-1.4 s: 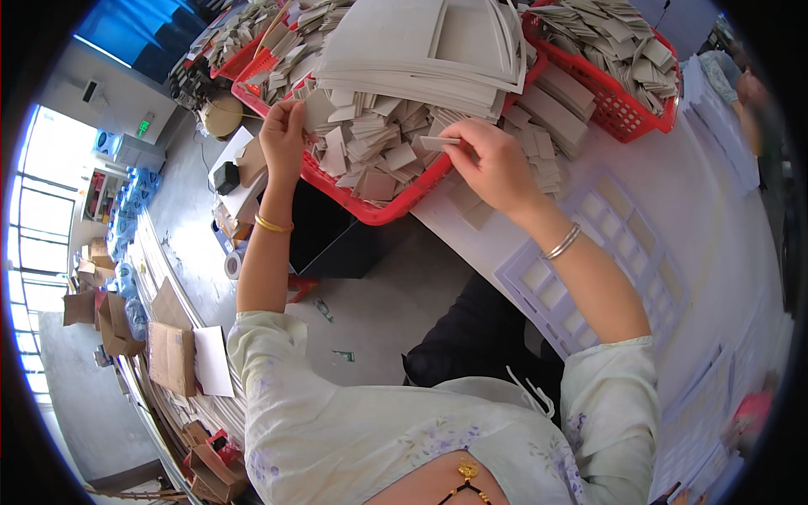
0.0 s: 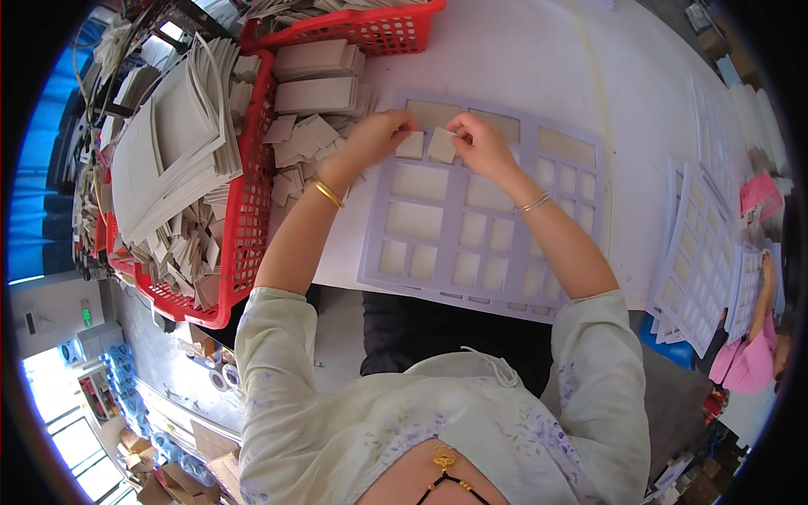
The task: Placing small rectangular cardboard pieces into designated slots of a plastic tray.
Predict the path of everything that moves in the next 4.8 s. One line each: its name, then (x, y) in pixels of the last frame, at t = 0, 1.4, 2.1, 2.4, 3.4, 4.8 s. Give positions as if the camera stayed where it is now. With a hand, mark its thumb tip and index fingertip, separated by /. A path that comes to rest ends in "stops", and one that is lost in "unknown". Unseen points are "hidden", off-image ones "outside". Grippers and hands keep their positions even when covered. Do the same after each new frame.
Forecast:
small grey cardboard piece: hidden hidden (194, 267) (348, 215) (473, 155) (478, 153)
small grey cardboard piece: hidden hidden (287, 186) (504, 128) (505, 161) (505, 162)
left hand: (405, 135)/(410, 129) (202, 273)/(198, 276) (191, 277)/(177, 266) (334, 221)/(329, 207) (465, 149)/(469, 142) (319, 252)/(288, 243)
right hand: (455, 138)/(452, 128) (227, 227)/(219, 220) (315, 167)/(313, 158) (516, 127)/(518, 114) (511, 157)/(506, 148) (331, 234)/(331, 206)

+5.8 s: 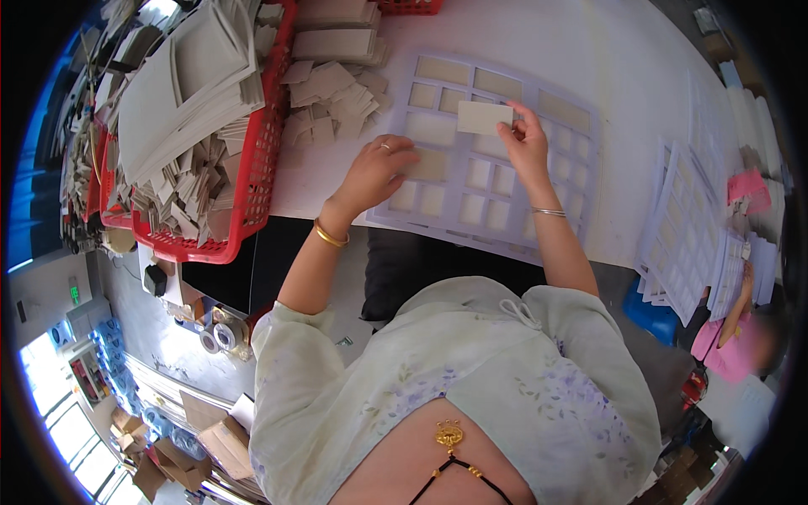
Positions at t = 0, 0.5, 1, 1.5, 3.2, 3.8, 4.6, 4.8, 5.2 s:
medium rectangular cardboard piece: (485, 119) (445, 126) (426, 126) stops
lavender slotted plastic tray: (490, 157) (490, 157) (490, 157) (490, 157) (490, 157) (490, 157) (497, 158) (493, 156) (608, 157)
left hand: (398, 176)/(413, 159) (414, 180)/(426, 157) (409, 193)/(415, 174) (308, 166)/(293, 149) (394, 181)/(403, 173) (402, 185)/(406, 179) (393, 219)/(378, 176) (388, 221)/(372, 178) (386, 222)/(363, 173)
right hand: (497, 124)/(506, 103) (461, 125)/(468, 115) (445, 124)/(446, 116) (422, 123)/(422, 122) (440, 191)/(434, 185) (434, 202)/(437, 191) (566, 220)/(579, 210) (572, 238)/(579, 235) (692, 264)/(693, 256)

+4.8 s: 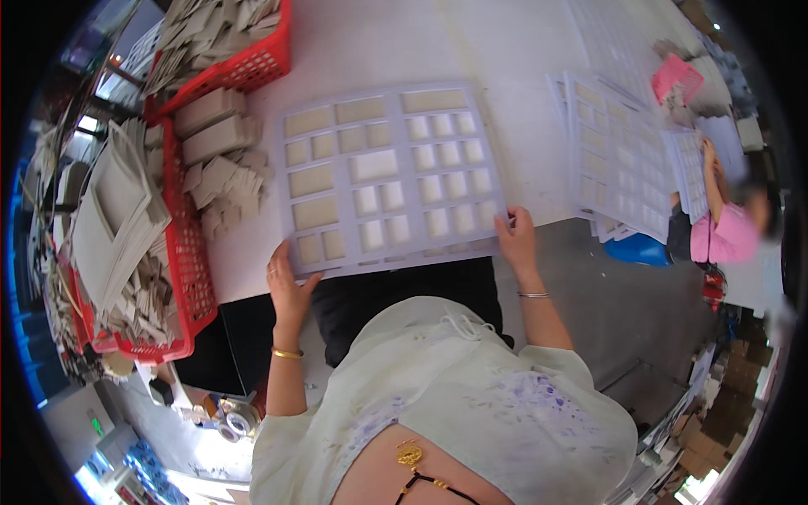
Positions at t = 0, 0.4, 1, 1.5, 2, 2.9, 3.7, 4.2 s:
lavender slotted plastic tray: (385, 177) (491, 123) (612, 145) (604, 139) stops
long cardboard strip: hidden hidden hidden (266, 22) (252, 22) (443, 106) (398, 63) (227, 132)
left hand: (317, 275)/(286, 243) (315, 276)/(277, 242) (327, 278)/(294, 241) (337, 270)/(310, 243) (335, 269)/(314, 246) (316, 266)/(303, 252) (316, 264)/(303, 252) (325, 266)/(311, 251)
right hand: (496, 217)/(503, 210) (634, 179)/(632, 171) (650, 134)/(663, 129) (256, 24)/(273, 20) (254, 31)/(264, 29) (455, 93)/(453, 94) (419, 52)/(417, 53) (234, 77)/(234, 56)

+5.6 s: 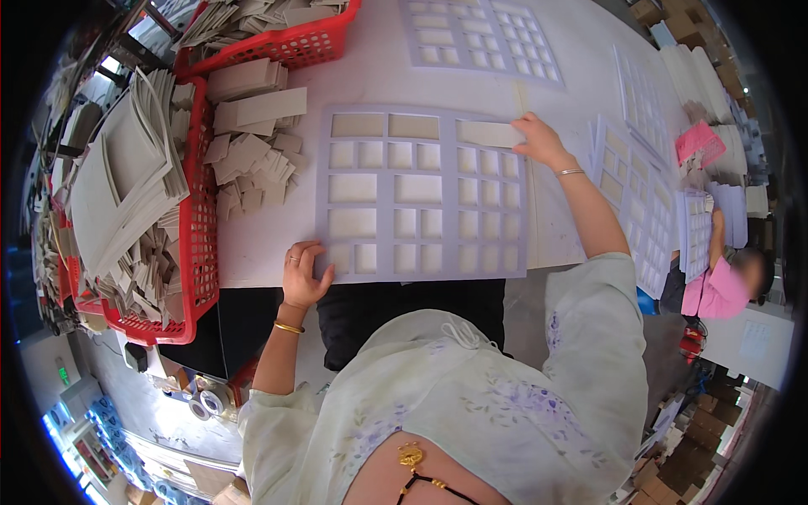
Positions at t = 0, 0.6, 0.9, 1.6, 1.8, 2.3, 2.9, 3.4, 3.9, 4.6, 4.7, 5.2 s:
small grey cardboard piece: hidden hidden hidden hidden hidden hidden (148, 292) (147, 290) (155, 277) (309, 201) (310, 180) (340, 153)
small grey cardboard piece: hidden hidden hidden hidden hidden hidden (159, 257) (162, 262) (171, 254) (354, 183) (382, 167) (380, 147)
right hand: (517, 149)/(512, 126) (507, 149)/(502, 132) (503, 151)/(492, 143) (416, 114)/(407, 108) (242, 191)/(236, 188) (186, 235)/(187, 234) (169, 245)/(166, 236) (182, 247)/(177, 242) (188, 242)/(194, 231) (372, 186)/(368, 186) (396, 170)/(391, 168) (388, 139)/(386, 133)

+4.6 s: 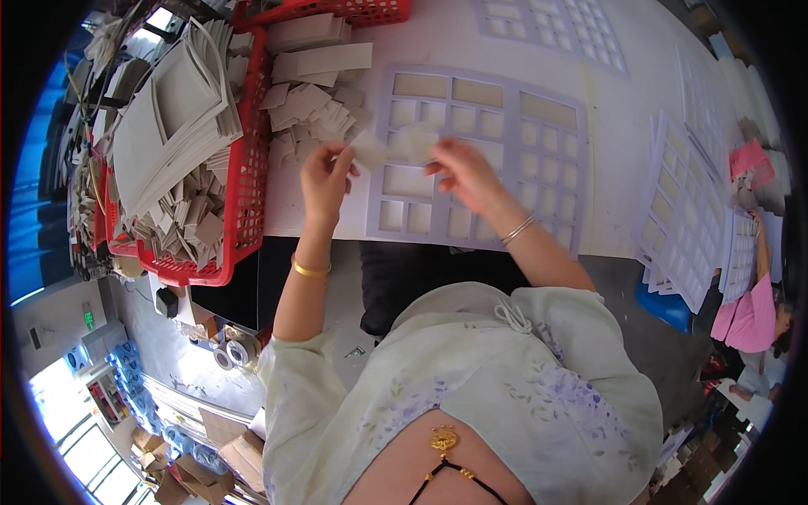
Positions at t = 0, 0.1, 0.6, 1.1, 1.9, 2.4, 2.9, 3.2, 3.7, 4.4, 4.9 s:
small grey cardboard piece: (367, 154) (369, 135) (401, 113) (404, 116) hidden hidden hidden hidden (401, 116) stops
small grey cardboard piece: (414, 143) (444, 129) (443, 109) (433, 117) hidden hidden hidden hidden (433, 119) stops
small grey cardboard piece: hidden hidden hidden hidden (194, 237) (202, 254) (202, 250) (202, 246) (185, 237) (456, 120) (459, 125)
small grey cardboard piece: hidden hidden hidden hidden hidden hidden hidden hidden (341, 156) (486, 125) (485, 129)
left hand: (349, 149)/(351, 146) (359, 135)/(360, 133) (391, 103)/(394, 99) (398, 116)/(403, 113) (201, 230)/(189, 230) (205, 254)/(200, 257) (205, 250)/(199, 253) (202, 244)/(197, 246) (186, 244)/(181, 245) (449, 112)/(453, 104) (453, 119)/(454, 114)
right hand: (433, 146)/(429, 147) (458, 134)/(453, 132) (450, 104)/(449, 98) (439, 110)/(436, 107) (290, 152)/(290, 147) (219, 219)/(213, 198) (220, 213)/(219, 205) (211, 197)/(206, 192) (360, 145)/(352, 135) (493, 117)/(491, 114) (492, 121)/(492, 115)

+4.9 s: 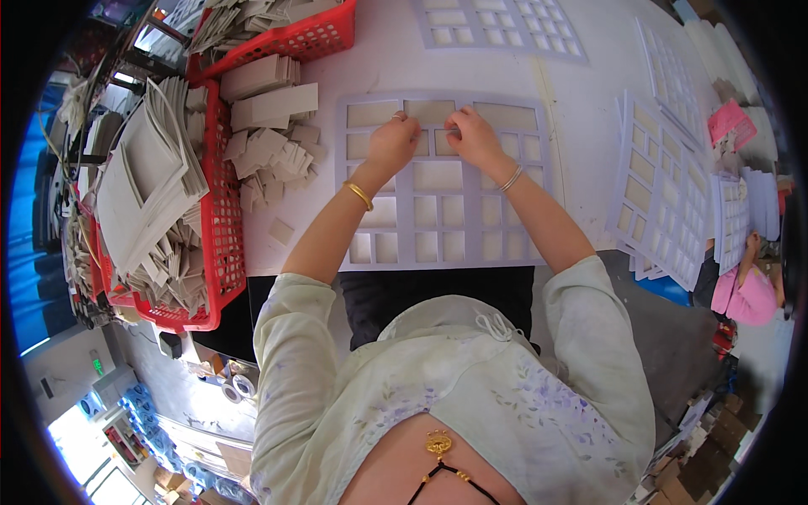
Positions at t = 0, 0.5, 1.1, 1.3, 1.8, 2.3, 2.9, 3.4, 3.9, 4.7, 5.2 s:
stack of rectangular cardboard pieces: hidden hidden hidden hidden hidden hidden (123, 253) (97, 271) (236, 318) (283, 224) (281, 229)
medium rectangular cardboard piece: hidden hidden hidden hidden hidden hidden hidden hidden (202, 295) (257, 236) (314, 243)
left hand: (412, 138)/(413, 133) (395, 161)/(411, 156) (321, 223)/(321, 211) (284, 248)/(279, 237) (310, 236)/(299, 217) (200, 305)/(192, 301) (134, 266)/(117, 239) (103, 272)/(92, 274) (231, 328)/(189, 306) (269, 257)/(264, 246) (307, 253)/(294, 242)
right hand: (452, 133)/(451, 128) (453, 157)/(445, 153) (438, 155)/(431, 151) (441, 150)/(433, 149) (393, 177)/(387, 177) (349, 237)/(337, 231) (364, 253)/(342, 229) (353, 262)/(336, 239) (339, 245)/(322, 231) (307, 225)/(292, 210) (322, 180)/(325, 155)

